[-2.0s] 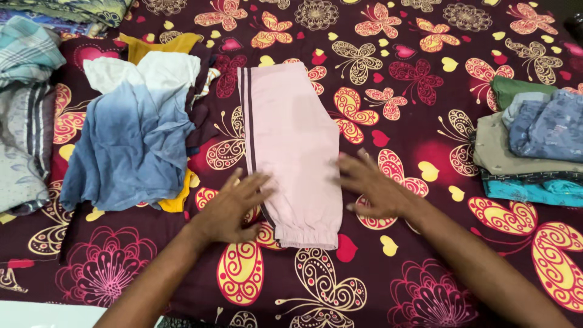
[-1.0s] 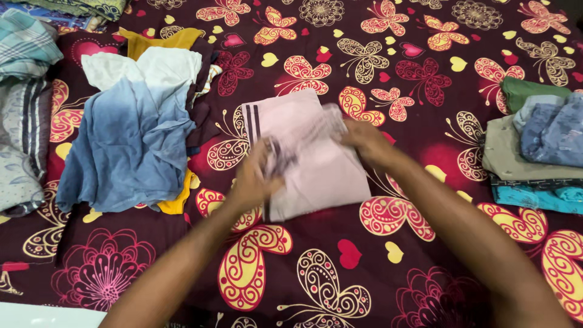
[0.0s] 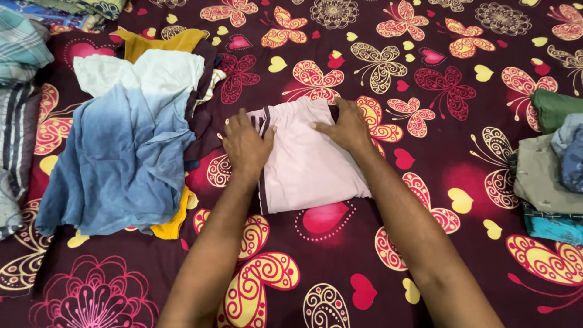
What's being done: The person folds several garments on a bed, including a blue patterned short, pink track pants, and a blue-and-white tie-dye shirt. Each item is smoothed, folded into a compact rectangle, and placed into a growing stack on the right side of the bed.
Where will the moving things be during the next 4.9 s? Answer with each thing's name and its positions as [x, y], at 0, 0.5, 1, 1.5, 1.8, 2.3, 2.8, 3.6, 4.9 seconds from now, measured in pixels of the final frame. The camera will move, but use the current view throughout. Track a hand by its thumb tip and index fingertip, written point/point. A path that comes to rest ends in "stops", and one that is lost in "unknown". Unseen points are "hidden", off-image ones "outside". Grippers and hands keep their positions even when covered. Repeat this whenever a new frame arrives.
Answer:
pink track pants with dark side stripes: [308, 159] [309, 139] [349, 130] [349, 168] [350, 164] [344, 164] [348, 166] stops
left hand: [273, 130]/[243, 113] [277, 105]/[271, 94] [320, 158]/[325, 143] [297, 181]/[314, 172] [314, 112]/[308, 101] [309, 113]/[306, 104] [309, 109]/[301, 100] [303, 154]/[296, 157] [299, 115]/[302, 104]
right hand: [314, 127]/[337, 99] [320, 102]/[321, 93] [386, 155]/[388, 143] [400, 168]/[391, 161] [384, 99]/[390, 118] [381, 105]/[386, 118] [392, 105]/[395, 118] [329, 193]/[329, 167] [386, 97]/[390, 96]

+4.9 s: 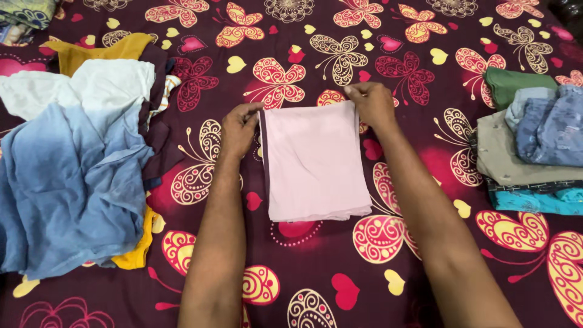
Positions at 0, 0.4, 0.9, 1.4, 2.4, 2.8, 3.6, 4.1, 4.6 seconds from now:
left hand: [258, 116]/[260, 105] [256, 116]/[261, 109] [248, 116]/[254, 110] [245, 115]/[249, 114] [267, 176]/[254, 183] [262, 171]/[249, 164] [289, 212]/[282, 165] [287, 176]/[281, 155] [291, 198]/[263, 134]
right hand: [343, 90]/[348, 89] [336, 106]/[342, 107] [343, 107]/[348, 111] [340, 112]/[351, 101] [343, 165]/[361, 169] [342, 162]/[359, 158] [344, 210]/[331, 203] [307, 171]/[301, 155] [317, 149]/[338, 118]

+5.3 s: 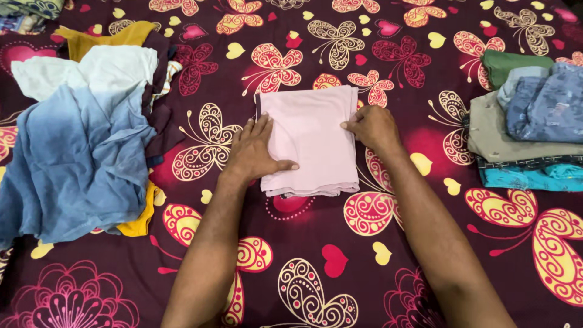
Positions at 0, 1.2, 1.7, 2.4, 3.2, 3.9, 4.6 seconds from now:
pink track pants with dark side stripes: [308, 140] [308, 139] [308, 139] [308, 139] [310, 139] [323, 70] [327, 163]
left hand: [295, 170]/[267, 117] [292, 164]/[278, 124] [283, 163]/[255, 110] [264, 108]/[241, 89] [284, 116]/[259, 101] [277, 106]/[281, 90] [299, 149]/[296, 142]
right hand: [343, 126]/[355, 123] [299, 184]/[288, 142] [323, 127]/[357, 94] [338, 97]/[369, 75] [340, 111]/[354, 99] [381, 88]/[376, 73] [353, 158]/[348, 140]

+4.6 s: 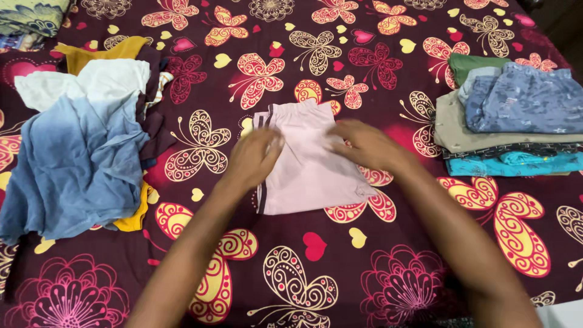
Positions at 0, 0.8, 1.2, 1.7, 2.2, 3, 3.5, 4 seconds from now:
pink track pants with dark side stripes: [307, 160] [307, 160] [307, 160] [307, 160] [311, 160] [301, 127] [300, 130] [301, 134]
left hand: [279, 148]/[278, 142] [285, 141]/[287, 122] [292, 152]/[287, 131] [256, 179]/[279, 159] [259, 192]/[281, 171] [269, 131]/[257, 124] [261, 128]/[244, 116] [265, 132]/[245, 120]
right hand: [330, 155]/[326, 139] [312, 139]/[310, 115] [337, 154]/[330, 122] [369, 170]/[343, 152] [358, 170]/[338, 158] [333, 126]/[330, 125] [334, 130]/[334, 127] [330, 127]/[346, 107]

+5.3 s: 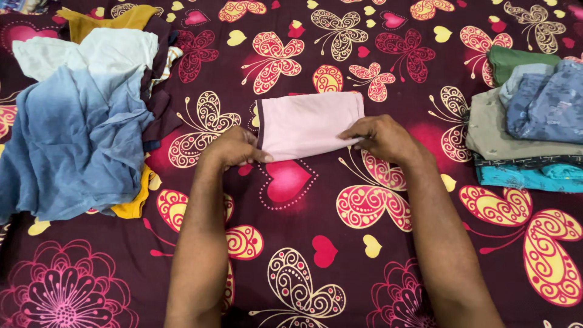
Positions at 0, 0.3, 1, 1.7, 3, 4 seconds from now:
pink track pants with dark side stripes: [310, 125] [310, 134] [310, 134] [310, 134] [310, 134] [308, 147]
left hand: [269, 160]/[258, 159] [270, 125]/[265, 106] [273, 116]/[253, 93] [274, 122]/[261, 99] [289, 145]/[285, 113] [283, 124]/[278, 125]
right hand: [360, 147]/[339, 135] [327, 150]/[317, 126] [354, 107]/[391, 84] [350, 119]/[366, 84] [314, 140]/[316, 113] [322, 121]/[330, 121]

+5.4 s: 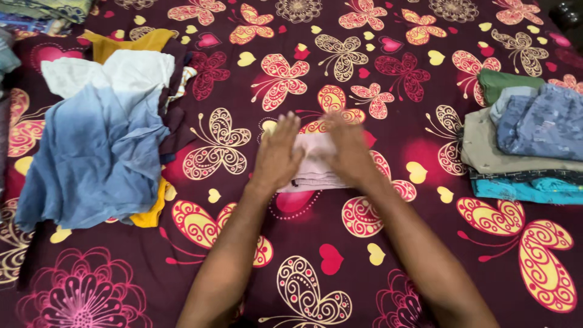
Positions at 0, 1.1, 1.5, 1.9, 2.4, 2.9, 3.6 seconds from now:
pink track pants with dark side stripes: [314, 162] [314, 162] [314, 162] [326, 154] [558, 100] [530, 131] hidden
left hand: [298, 147]/[292, 119] [276, 137]/[253, 119] [295, 151]/[280, 127] [290, 142]/[275, 131] [496, 89]/[470, 66] [514, 139]/[505, 112] [218, 128]/[199, 111]
right hand: [321, 148]/[333, 115] [344, 134]/[370, 112] [317, 151]/[336, 122] [343, 144]/[354, 132] outside [534, 116]/[559, 99] [327, 122]/[342, 104]

